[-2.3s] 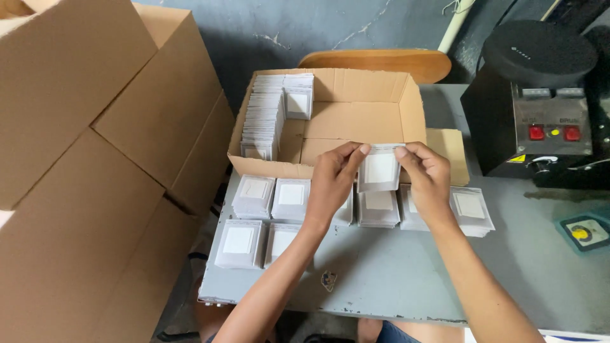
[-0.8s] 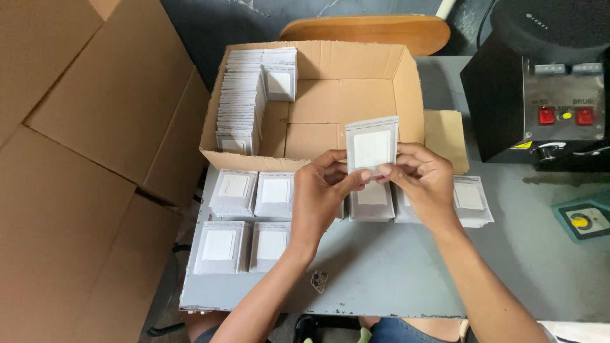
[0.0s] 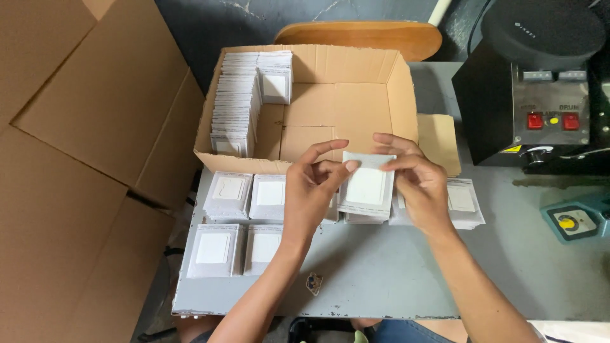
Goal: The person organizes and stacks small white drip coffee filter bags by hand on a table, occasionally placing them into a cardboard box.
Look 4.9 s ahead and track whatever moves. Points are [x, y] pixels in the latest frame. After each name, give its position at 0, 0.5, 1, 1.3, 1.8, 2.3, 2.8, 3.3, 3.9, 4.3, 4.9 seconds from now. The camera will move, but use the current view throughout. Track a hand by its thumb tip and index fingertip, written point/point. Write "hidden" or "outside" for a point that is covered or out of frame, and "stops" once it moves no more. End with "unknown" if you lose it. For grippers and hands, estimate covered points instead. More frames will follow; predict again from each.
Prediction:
white drip coffee filter bag: [367, 185] [367, 187] [368, 192] [366, 191] [361, 185] [358, 171] [353, 162] [356, 167] [365, 186] [366, 185] [367, 177]
left hand: [356, 165]/[347, 144] [361, 173]/[355, 167] [359, 175]/[356, 173] [354, 173]/[352, 176] [357, 179]/[349, 167] [360, 180]/[340, 144] [355, 174]/[324, 130] [354, 175]/[334, 140] [359, 185]/[356, 170] [353, 171]/[355, 170] [359, 186]/[348, 150]
right hand: [387, 168]/[381, 171] [373, 172]/[384, 146] [371, 171]/[383, 149] [374, 164]/[379, 141] [375, 166]/[386, 137] [378, 163]/[393, 136] [373, 168]/[383, 140] [373, 168]/[385, 139] [380, 160]/[380, 147] [387, 155]/[396, 140] [374, 168]/[389, 137]

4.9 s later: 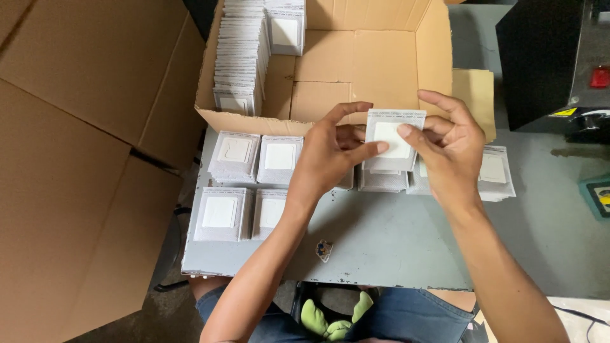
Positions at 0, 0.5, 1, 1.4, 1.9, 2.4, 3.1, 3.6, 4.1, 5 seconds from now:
white drip coffee filter bag: [393, 140] [398, 119] [367, 143] [306, 199] [275, 214] [272, 217] [273, 216] [269, 219] [270, 219] [265, 221]
left hand: [383, 150]/[372, 107] [385, 155]/[370, 99] [273, 229]/[257, 215] [250, 285]/[247, 279] [249, 275]/[245, 270] [251, 271]/[246, 265] [255, 268]/[242, 249] [264, 268]/[248, 246] stops
right hand: [402, 129]/[423, 93] [404, 131]/[426, 86] [380, 165]/[407, 98] [314, 217]/[319, 203] [286, 224]/[280, 215] [283, 223]/[282, 214] [287, 224]/[286, 218] [286, 222]/[283, 218] [284, 225]/[282, 219] [269, 253]/[257, 244]

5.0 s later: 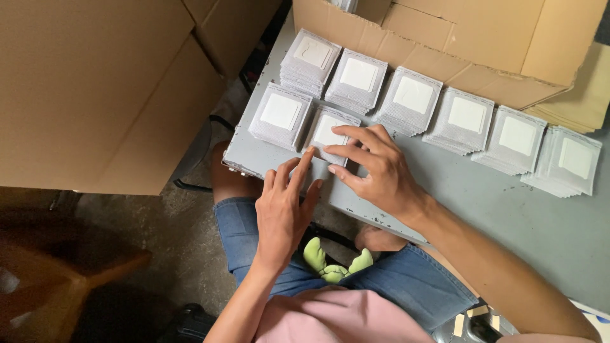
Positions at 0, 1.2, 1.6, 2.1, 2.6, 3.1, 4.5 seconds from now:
left hand: [317, 178]/[312, 147] outside outside outside outside [532, 48]/[517, 52] [531, 59]/[519, 50]
right hand: [330, 163]/[324, 149] outside outside outside outside [537, 37]/[539, 36] [519, 83]/[532, 83]

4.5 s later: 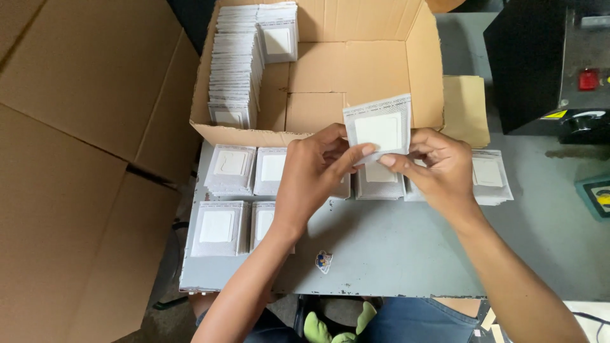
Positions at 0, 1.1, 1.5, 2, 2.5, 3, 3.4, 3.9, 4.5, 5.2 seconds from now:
white drip coffee filter bag: [378, 131] [384, 159] [376, 150] [382, 143] [376, 136] [377, 131] [377, 161] [367, 154] [377, 168] [381, 155]
left hand: [371, 150]/[364, 141] [375, 183]/[360, 170] [363, 148]/[359, 160] [376, 153]/[364, 161] [369, 143]/[361, 152] [373, 147]/[356, 124] [371, 166]/[361, 160] [367, 156]/[359, 148] [372, 161]/[368, 159] [362, 142]/[357, 124]
right hand: [383, 156]/[394, 152] [409, 132]/[406, 146] [382, 155]/[388, 151] [391, 147]/[395, 138] [373, 165]/[375, 153] [391, 145]/[396, 140] [402, 138]/[398, 152] [393, 142]/[395, 148] [394, 144]/[399, 158] [382, 163]/[392, 155]

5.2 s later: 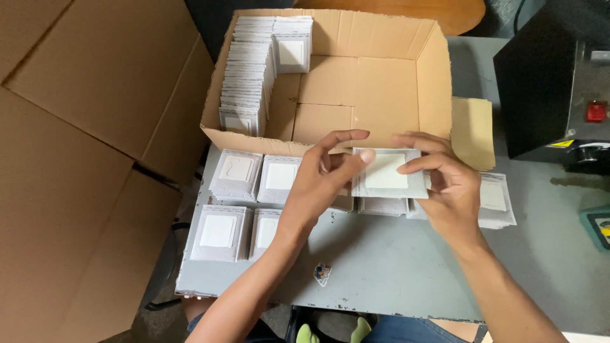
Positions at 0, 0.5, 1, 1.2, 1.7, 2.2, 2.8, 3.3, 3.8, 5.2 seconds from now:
white drip coffee filter bag: [389, 172] [376, 167] [377, 172] [377, 174] [374, 175] [377, 155] [379, 151] [387, 151] [380, 162] [268, 246]
left hand: [371, 159]/[367, 140] [374, 174]/[359, 132] [378, 182]/[365, 134] [378, 181]/[367, 135] [371, 175]/[359, 133] [376, 172]/[348, 121] [378, 180]/[353, 120] [366, 155]/[361, 126] [375, 176]/[368, 145] [245, 295]/[234, 282]
right hand: [389, 180]/[400, 173] [397, 171]/[419, 127] [396, 167]/[413, 132] [398, 164]/[414, 133] [400, 160]/[415, 130] [400, 159]/[410, 136] [396, 156]/[404, 146] [401, 157]/[418, 149] [403, 157]/[418, 156] [283, 251]/[281, 230]

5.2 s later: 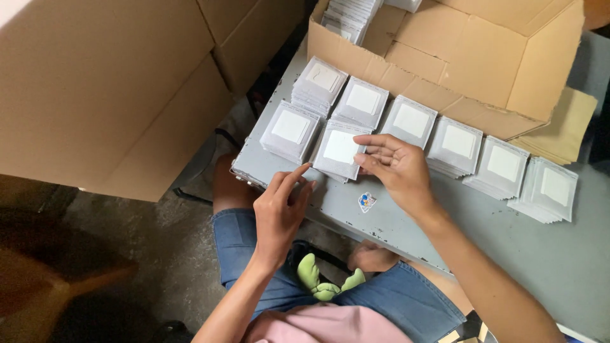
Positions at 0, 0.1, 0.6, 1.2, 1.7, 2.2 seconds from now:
right hand: [356, 158]/[357, 141] [350, 160]/[351, 143] [352, 158]/[352, 141] [355, 158]/[361, 150] stops

